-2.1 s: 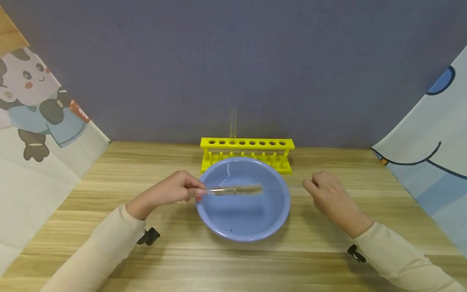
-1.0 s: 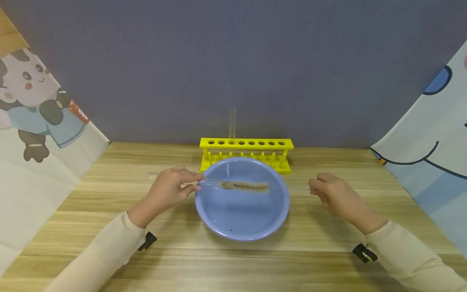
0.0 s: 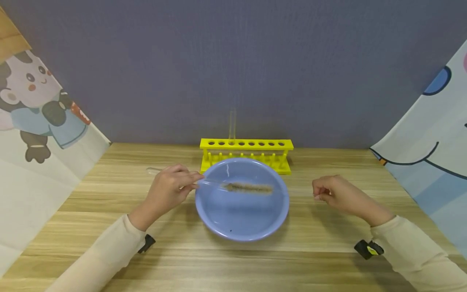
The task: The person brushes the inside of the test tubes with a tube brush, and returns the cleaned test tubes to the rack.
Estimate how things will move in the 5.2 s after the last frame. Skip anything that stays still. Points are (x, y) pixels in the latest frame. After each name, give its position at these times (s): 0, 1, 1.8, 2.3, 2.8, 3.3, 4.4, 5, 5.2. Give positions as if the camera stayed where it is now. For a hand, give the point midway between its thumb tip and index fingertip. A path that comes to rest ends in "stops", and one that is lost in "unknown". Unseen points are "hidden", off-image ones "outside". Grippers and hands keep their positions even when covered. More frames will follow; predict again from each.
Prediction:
clear glass test tube: (190, 178) (190, 183) (191, 183) (190, 188) (189, 191) (190, 190) (190, 187) (193, 185) (194, 184)
wire-handled tube brush: (272, 191) (278, 181) (278, 181) (279, 183) (279, 186) (276, 186) (273, 189) (269, 194) (267, 195)
left hand: (201, 183) (199, 185) (202, 187) (202, 189) (201, 192) (201, 192) (202, 190) stops
right hand: (321, 201) (327, 185) (334, 183) (339, 180) (335, 180) (333, 181) (323, 194) (317, 209) (317, 213)

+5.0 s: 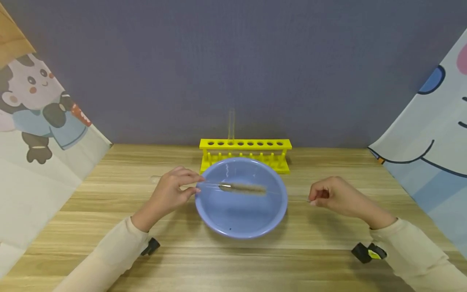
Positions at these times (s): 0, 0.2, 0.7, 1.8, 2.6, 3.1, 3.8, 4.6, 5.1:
clear glass test tube: (193, 183) (194, 182) (194, 187) (195, 192) (200, 192) (204, 189) (207, 189) stops
wire-handled tube brush: (267, 192) (265, 193) (264, 192) (253, 188) (251, 189) (250, 188) (248, 188) (241, 189) (233, 188)
left hand: (203, 188) (204, 187) (207, 190) (211, 193) (216, 194) (220, 190) (223, 191) (227, 190) (227, 189)
right hand: (315, 207) (314, 210) (311, 203) (310, 191) (305, 189) (304, 191) (300, 194) (290, 199) (281, 195)

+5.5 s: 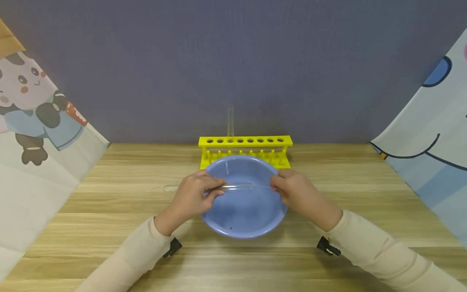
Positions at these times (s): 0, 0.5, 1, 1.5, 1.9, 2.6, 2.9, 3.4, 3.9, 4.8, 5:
wire-handled tube brush: (227, 187) (221, 190) (215, 191) (215, 191) (215, 190) (219, 192) (220, 191) (220, 190) (223, 190) (236, 191) (239, 191)
right hand: (278, 190) (274, 190) (266, 192) (267, 193) (267, 190) (270, 202) (272, 198) (278, 192) (280, 188) (290, 194) (295, 193)

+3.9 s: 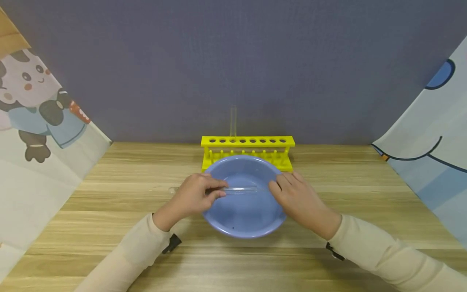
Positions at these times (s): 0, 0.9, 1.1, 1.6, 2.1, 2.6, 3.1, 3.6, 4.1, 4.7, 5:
wire-handled tube brush: (226, 190) (238, 191) (241, 191) (245, 191) (240, 187) (240, 188) (244, 189) (251, 189) (252, 186) (258, 184) (262, 184)
right hand: (283, 188) (293, 195) (297, 194) (298, 192) (288, 188) (292, 192) (296, 197) (303, 197) (305, 188) (319, 186) (322, 186)

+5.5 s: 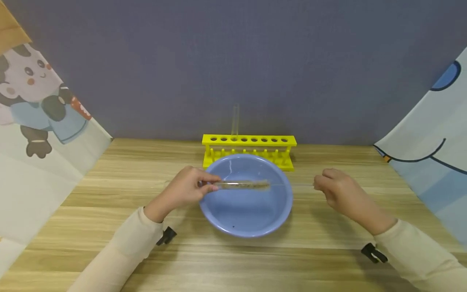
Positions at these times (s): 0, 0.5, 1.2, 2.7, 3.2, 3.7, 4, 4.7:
clear glass test tube: (207, 185) (201, 179) (198, 177) (199, 185) (199, 186) (197, 181) stops
wire-handled tube brush: (269, 185) (275, 184) (276, 188) (287, 177) (286, 180) (283, 183) (280, 185) (277, 190)
left hand: (221, 187) (213, 184) (209, 182) (204, 188) (206, 188) (206, 183) (205, 180) (207, 184)
right hand: (323, 189) (326, 196) (327, 201) (342, 178) (342, 180) (337, 189) (334, 195) (325, 201)

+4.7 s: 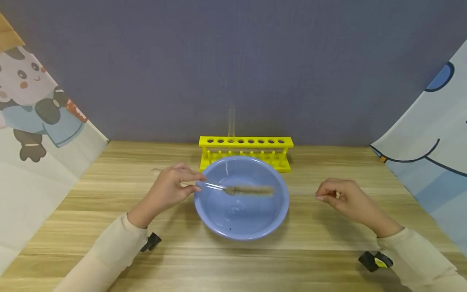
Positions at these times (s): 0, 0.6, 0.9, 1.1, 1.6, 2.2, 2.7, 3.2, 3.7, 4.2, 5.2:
clear glass test tube: (193, 182) (194, 178) (194, 181) (194, 182) (194, 185) (194, 186) (198, 188) (200, 189) (202, 189) (205, 189) (210, 189)
wire-handled tube brush: (274, 191) (265, 191) (262, 190) (261, 189) (255, 187) (250, 185) (247, 186) (242, 189) (237, 191) (236, 192) (225, 190)
left hand: (203, 187) (205, 184) (207, 186) (207, 187) (208, 188) (211, 188) (213, 191) (215, 192) (218, 192) (221, 193) (225, 192)
right hand: (321, 202) (312, 205) (309, 203) (309, 200) (304, 192) (303, 190) (299, 189) (293, 193) (289, 198) (285, 203) (275, 196)

